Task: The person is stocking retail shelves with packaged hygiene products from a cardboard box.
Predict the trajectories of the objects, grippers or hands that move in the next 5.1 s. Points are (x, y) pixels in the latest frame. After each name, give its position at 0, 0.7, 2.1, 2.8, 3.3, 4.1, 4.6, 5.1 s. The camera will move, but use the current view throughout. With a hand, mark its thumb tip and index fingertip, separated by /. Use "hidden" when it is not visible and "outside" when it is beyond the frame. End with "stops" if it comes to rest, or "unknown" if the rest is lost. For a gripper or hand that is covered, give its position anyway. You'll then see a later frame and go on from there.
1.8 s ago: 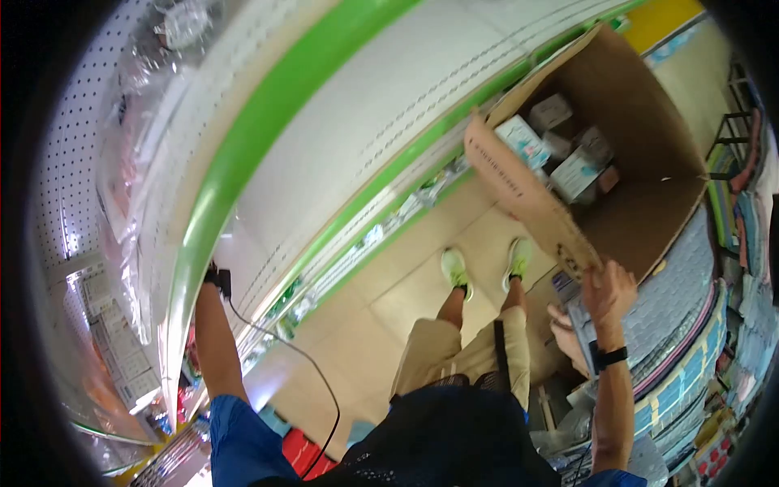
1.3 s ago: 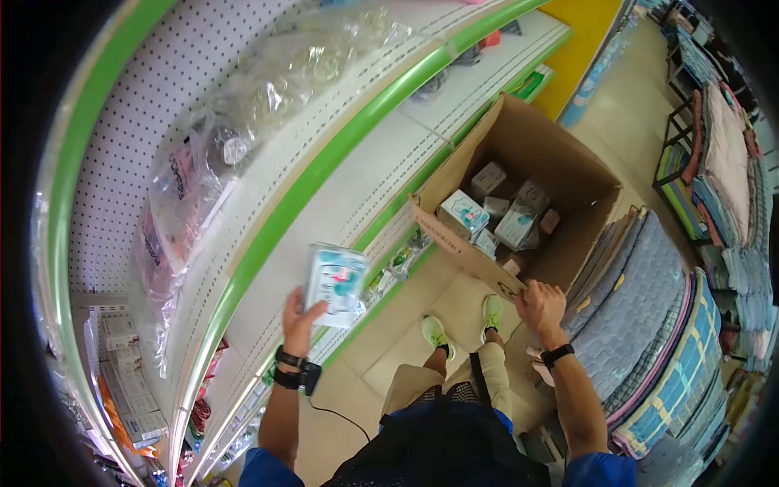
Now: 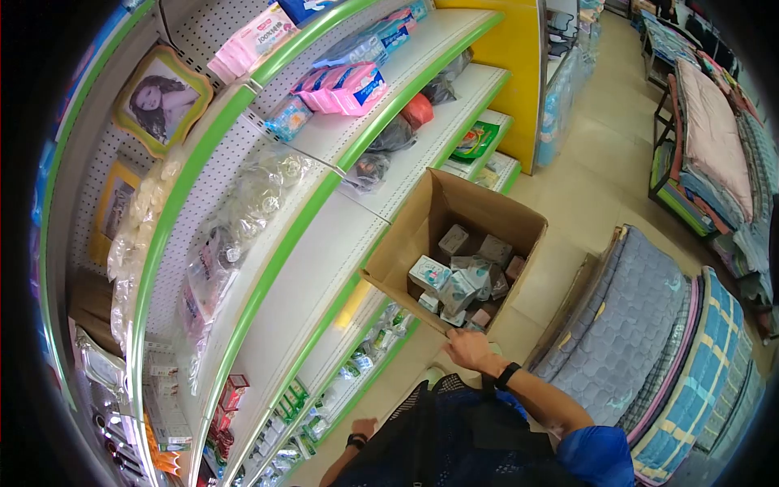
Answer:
open cardboard box: (456, 253) (457, 255) (453, 252) (521, 205) (524, 197) (503, 207) (499, 211) (506, 202)
left hand: (376, 421)/(375, 419) (386, 424)/(385, 435) (431, 299)/(427, 293) (488, 239)/(479, 238) (412, 426)/(411, 424) (406, 410)/(407, 412) (404, 411)/(406, 410) (400, 403)/(404, 405)
right hand: (447, 343)/(456, 337) (473, 295)/(480, 297) (513, 296)/(510, 294) (576, 237)/(575, 237) (562, 220)/(575, 205) (515, 238)/(523, 238) (519, 238)/(528, 238) (489, 228)/(491, 210)

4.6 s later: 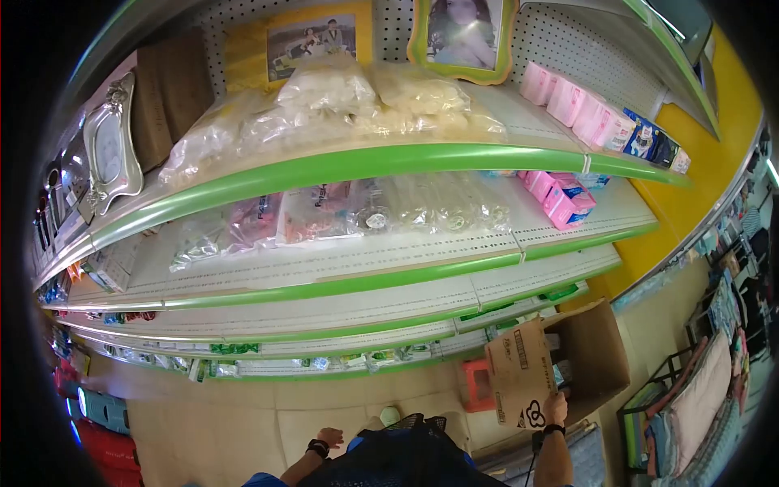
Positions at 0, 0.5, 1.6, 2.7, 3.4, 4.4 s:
open cardboard box: (557, 363) (564, 363) (571, 360) (569, 361) (569, 363) (537, 359)
clear bag of cables and sockets: (495, 252) (495, 252) (495, 252) (491, 252) (492, 254) (489, 352)
left hand: (346, 440)/(347, 440) (348, 432)/(348, 435) (494, 241)/(474, 243) (491, 233)/(478, 238) (483, 243)/(482, 245) (502, 346)/(492, 326)
right hand: (555, 391)/(558, 394) (541, 369)/(552, 358) (544, 358)/(549, 359) (545, 357)/(550, 358) (546, 357)/(550, 358) (509, 338)/(490, 341)

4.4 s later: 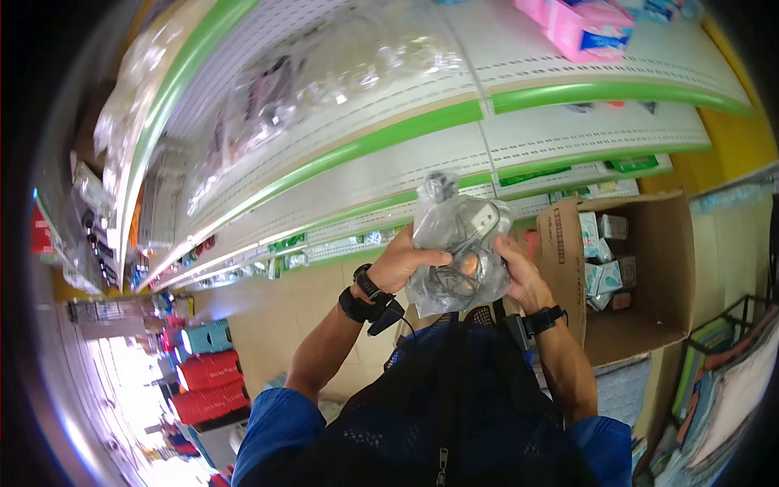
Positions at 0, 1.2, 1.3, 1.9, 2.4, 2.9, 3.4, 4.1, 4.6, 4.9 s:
clear bag of cables and sockets: (459, 250) (314, 259) (302, 250) (262, 207) (273, 183) (270, 174) (263, 176) stops
left hand: (449, 252)/(454, 215) (265, 267)/(272, 260) (256, 268)/(264, 259) (255, 234)/(248, 221) (260, 202)/(263, 200) (261, 199)/(245, 190) (261, 195)/(246, 185) (260, 192)/(242, 183) (286, 253)/(278, 243) (339, 292)/(342, 289)
right hand: (497, 231)/(477, 229) (315, 243)/(316, 246) (303, 233)/(305, 239) (263, 229)/(263, 211) (262, 180)/(267, 185) (268, 174)/(274, 174) (255, 194)/(267, 173) (275, 215)/(287, 197) (324, 252)/(338, 229) (401, 282)/(425, 258)

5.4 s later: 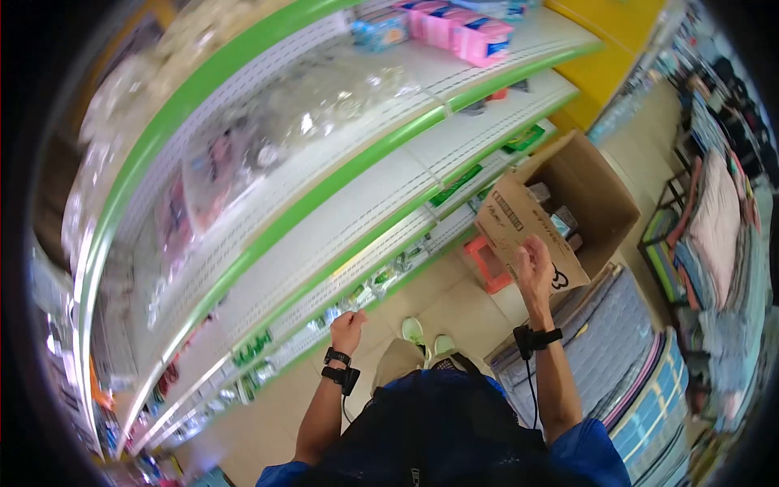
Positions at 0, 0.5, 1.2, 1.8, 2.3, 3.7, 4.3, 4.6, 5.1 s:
open cardboard box: (560, 213) (563, 217) (558, 225) (559, 223) (563, 216) (539, 244) stops
plastic bag of black items: (472, 108) (472, 108) (468, 90) (454, 92) (455, 109) (322, 248) (264, 238) (266, 241) hidden
left hand: (363, 310)/(361, 317) (440, 182)/(420, 171) (458, 72)/(436, 87) (448, 78)/(436, 88) (441, 106)/(435, 108) (321, 271)/(312, 272) (276, 254)/(266, 262) (288, 246)/(282, 254) (297, 260)/(298, 258)
right hand: (519, 248)/(530, 235) (531, 223)/(544, 202) (536, 233)/(538, 212) (536, 235)/(536, 216) (538, 230)/(537, 211) (352, 247)/(341, 238) (291, 231)/(293, 227) (287, 236)/(288, 222) (449, 211)/(453, 182)

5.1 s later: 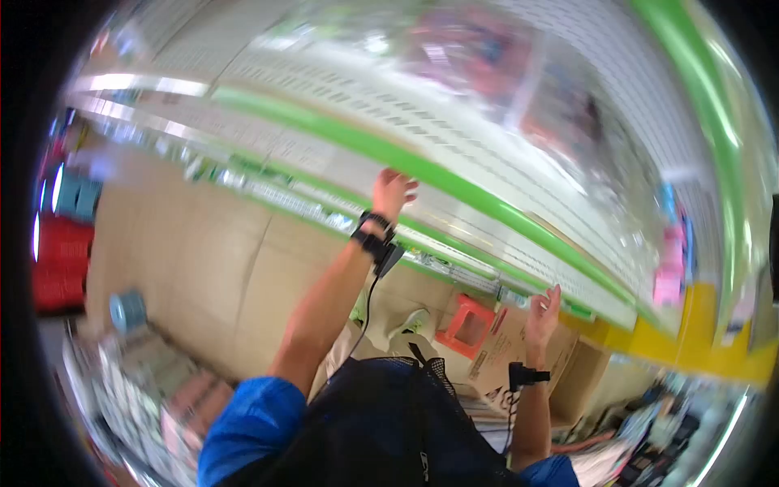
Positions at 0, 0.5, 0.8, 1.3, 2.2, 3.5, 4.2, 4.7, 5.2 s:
open cardboard box: (542, 368) (561, 380) (561, 379) (570, 381) (555, 371) stops
red plastic bag: (614, 275) (614, 275) (614, 275) (614, 275) (624, 269) (619, 279) (449, 158) (465, 170) (439, 157)
left hand: (408, 168)/(406, 166) (539, 300)/(534, 298) (570, 322)/(556, 312) (578, 367)/(574, 359) (632, 276)/(619, 253) (629, 261)/(629, 254) (450, 121)/(454, 104) (454, 171)/(470, 147) (428, 148)/(444, 128)
right hand: (534, 294)/(557, 283) (557, 381)/(579, 380) (552, 382)/(554, 379) (560, 389)/(567, 381) (550, 386)/(560, 373) (547, 384)/(558, 370) (552, 377)/(558, 370) (551, 377)/(557, 371) (550, 381)/(557, 376)

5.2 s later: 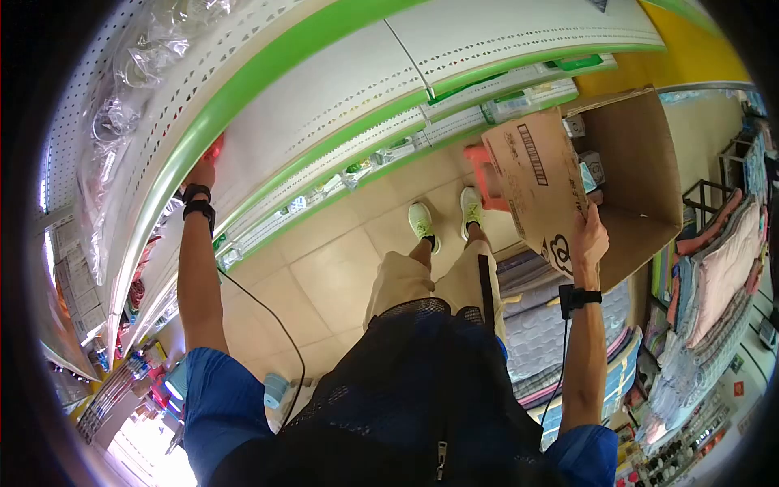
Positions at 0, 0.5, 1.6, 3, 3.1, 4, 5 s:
open cardboard box: (584, 185) (618, 171) (632, 165) (614, 167) (615, 169) (637, 163) (628, 173)
red plastic bag: (213, 149) (218, 149) (234, 117) (234, 117) (234, 117) (234, 117) hidden
dark gray plastic bag: hidden hidden outside (246, 113) (243, 113) hidden hidden
left hand: (210, 149)/(197, 127) (220, 151)/(206, 127) outside (203, 104)/(187, 107) (205, 105)/(185, 104) (339, 67)/(316, 36) outside
right hand: (580, 211)/(587, 197) (614, 220)/(618, 217) (616, 229)/(617, 211) (614, 219)/(616, 207) (614, 219)/(616, 207) (620, 221)/(621, 209) (617, 227)/(620, 206)

